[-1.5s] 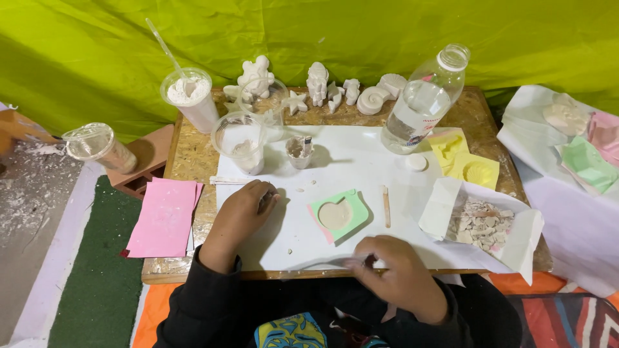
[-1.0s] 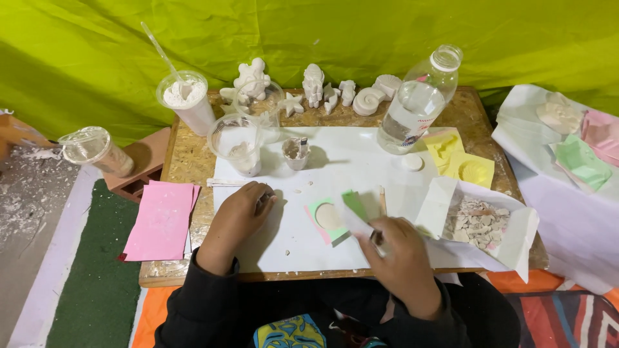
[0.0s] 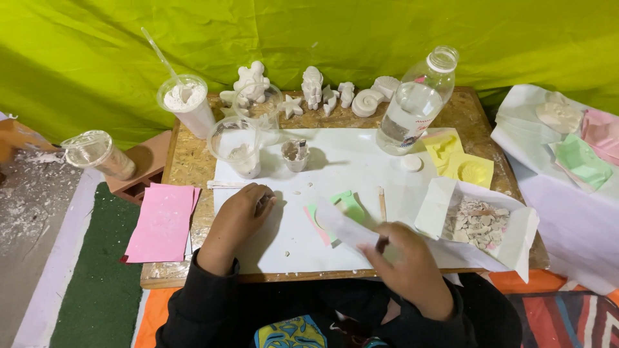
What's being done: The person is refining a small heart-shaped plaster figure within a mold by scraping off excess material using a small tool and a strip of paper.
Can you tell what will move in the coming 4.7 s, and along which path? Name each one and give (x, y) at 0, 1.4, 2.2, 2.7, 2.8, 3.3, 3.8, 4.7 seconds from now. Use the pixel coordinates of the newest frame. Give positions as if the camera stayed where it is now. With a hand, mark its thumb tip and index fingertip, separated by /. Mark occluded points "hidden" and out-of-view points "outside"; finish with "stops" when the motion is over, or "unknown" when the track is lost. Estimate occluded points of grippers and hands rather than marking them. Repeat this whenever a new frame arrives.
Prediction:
folded strip of white paper: (346, 227) (333, 278) (347, 234) (332, 257) (346, 235) (343, 247) (350, 236) (345, 231)
left hand: (272, 201)/(269, 203) (273, 201)/(269, 204) (273, 201)/(269, 204) (273, 202)/(268, 204) (273, 202)/(269, 203) (274, 203)/(269, 202) (265, 205)/(269, 204) (310, 210)/(305, 211)
right hand: (362, 249)/(367, 233) (356, 280)/(366, 274) (367, 255)/(380, 248) (355, 270)/(366, 267) (368, 239)/(377, 244) (367, 252)/(380, 247) (372, 258)/(381, 245) (364, 232)/(371, 227)

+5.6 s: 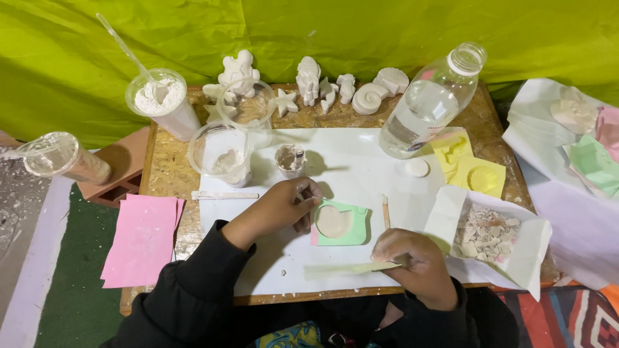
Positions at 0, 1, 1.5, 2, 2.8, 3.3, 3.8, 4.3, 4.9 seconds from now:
folded strip of white paper: (348, 270) (356, 262) (374, 211) (369, 255) (370, 244) (360, 232) (357, 229) (351, 245) (359, 235)
left hand: (315, 200)/(317, 203) (312, 204)/(318, 193) (311, 201)/(323, 193) (312, 202)/(321, 193) (311, 201)/(320, 189) stops
right hand: (375, 266)/(380, 259) (376, 254)/(383, 253) (399, 229)/(412, 227) (390, 250)/(403, 248) (385, 245)/(395, 244) (380, 247)/(396, 246) (381, 235)/(390, 235) (371, 256)/(377, 255) (370, 247)/(380, 249)

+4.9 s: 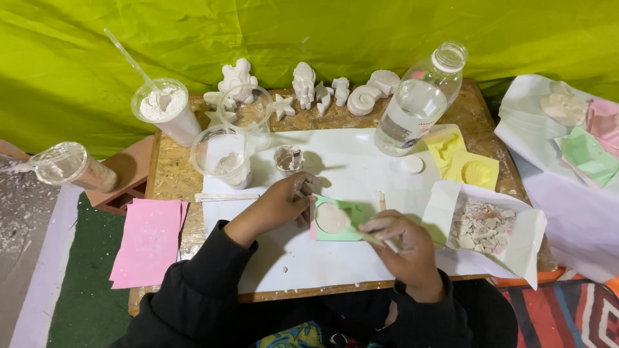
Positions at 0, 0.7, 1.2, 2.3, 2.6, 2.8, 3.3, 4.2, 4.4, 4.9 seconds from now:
folded strip of white paper: (358, 228) (355, 222) (356, 255) (363, 221) (379, 215) (366, 236) (356, 261) (357, 230) (350, 251) (348, 283)
right hand: (368, 239)/(378, 241) (377, 238)/(399, 238) (377, 249)/(384, 249) (376, 236)/(390, 235) (385, 228)/(398, 230) (380, 238)/(392, 238) (380, 245)/(384, 253) (371, 238)/(381, 238) (371, 249)/(382, 249) (371, 278)/(380, 272)

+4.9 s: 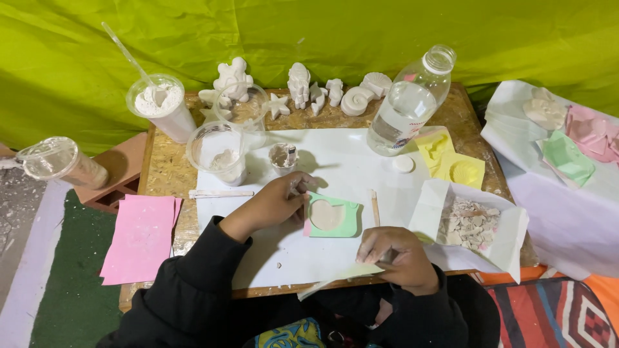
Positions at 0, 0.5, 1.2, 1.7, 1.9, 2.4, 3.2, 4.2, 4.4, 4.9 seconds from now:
folded strip of white paper: (340, 276) (346, 218) (354, 261) (348, 220) (346, 235) (344, 260) (339, 222) (343, 235) (346, 272) (362, 250)
right hand: (363, 272)/(371, 266) (366, 234)/(376, 234) (368, 256)/(386, 250) (367, 236)/(382, 236) (369, 236)/(378, 235) (365, 253)/(381, 251) (364, 237)/(376, 236) (367, 237)/(375, 238) (376, 270)/(385, 268) (376, 259)/(383, 256)

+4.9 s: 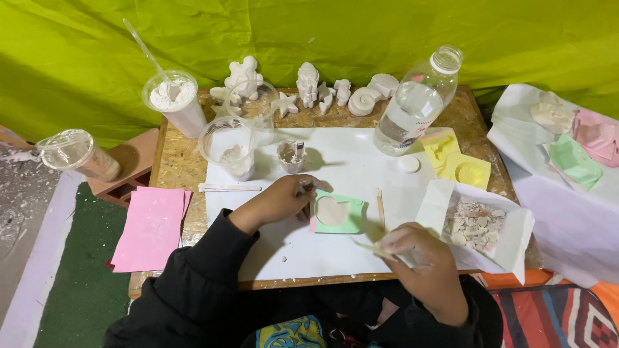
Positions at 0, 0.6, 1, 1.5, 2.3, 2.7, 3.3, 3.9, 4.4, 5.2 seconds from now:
folded strip of white paper: (366, 246) (356, 224) (354, 228) (347, 254) (327, 289) (346, 222) (340, 202) (368, 212) (331, 256) (330, 238)
left hand: (313, 191)/(327, 192) (312, 190)/(327, 193) (311, 192)/(317, 195) (312, 192)/(321, 196) (311, 193)/(318, 194) (314, 192)/(317, 196) (312, 193)/(316, 198) (312, 193)/(317, 195) stops
right hand: (379, 254)/(386, 252) (381, 252)/(393, 255) (385, 246)/(397, 250) (377, 259)/(392, 263) (353, 290)/(369, 286) (372, 240)/(382, 247) (366, 221)/(379, 222) (376, 221)/(390, 219) (360, 252)/(367, 246) (362, 238)/(368, 237)

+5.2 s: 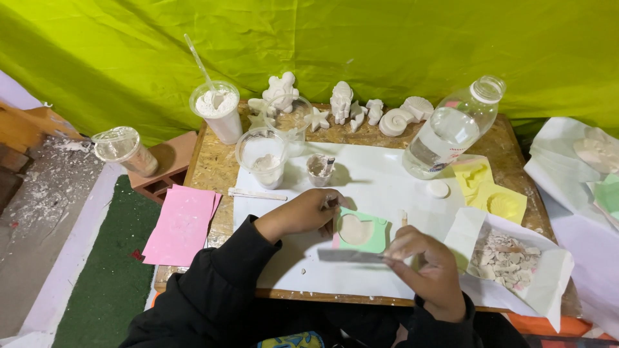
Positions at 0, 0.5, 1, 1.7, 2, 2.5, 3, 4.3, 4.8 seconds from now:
folded strip of white paper: (355, 256) (399, 211) (359, 233) (379, 225) (381, 239) (363, 282) (399, 211) (383, 313) (389, 218)
left hand: (336, 208)/(346, 210) (337, 208)/(342, 212) (330, 209)/(343, 211) (335, 208)/(341, 212) (336, 208)/(343, 209) (337, 211)/(338, 215) (338, 221)/(327, 223) (329, 223)/(326, 227) (328, 223)/(325, 228)
right hand: (388, 260)/(395, 259) (412, 230)/(428, 232) (389, 251)/(395, 252) (397, 245)/(409, 243) (396, 249)/(401, 247) (385, 282)/(395, 277) (421, 231)/(435, 227) (410, 297)/(413, 292) (411, 239)/(423, 238)

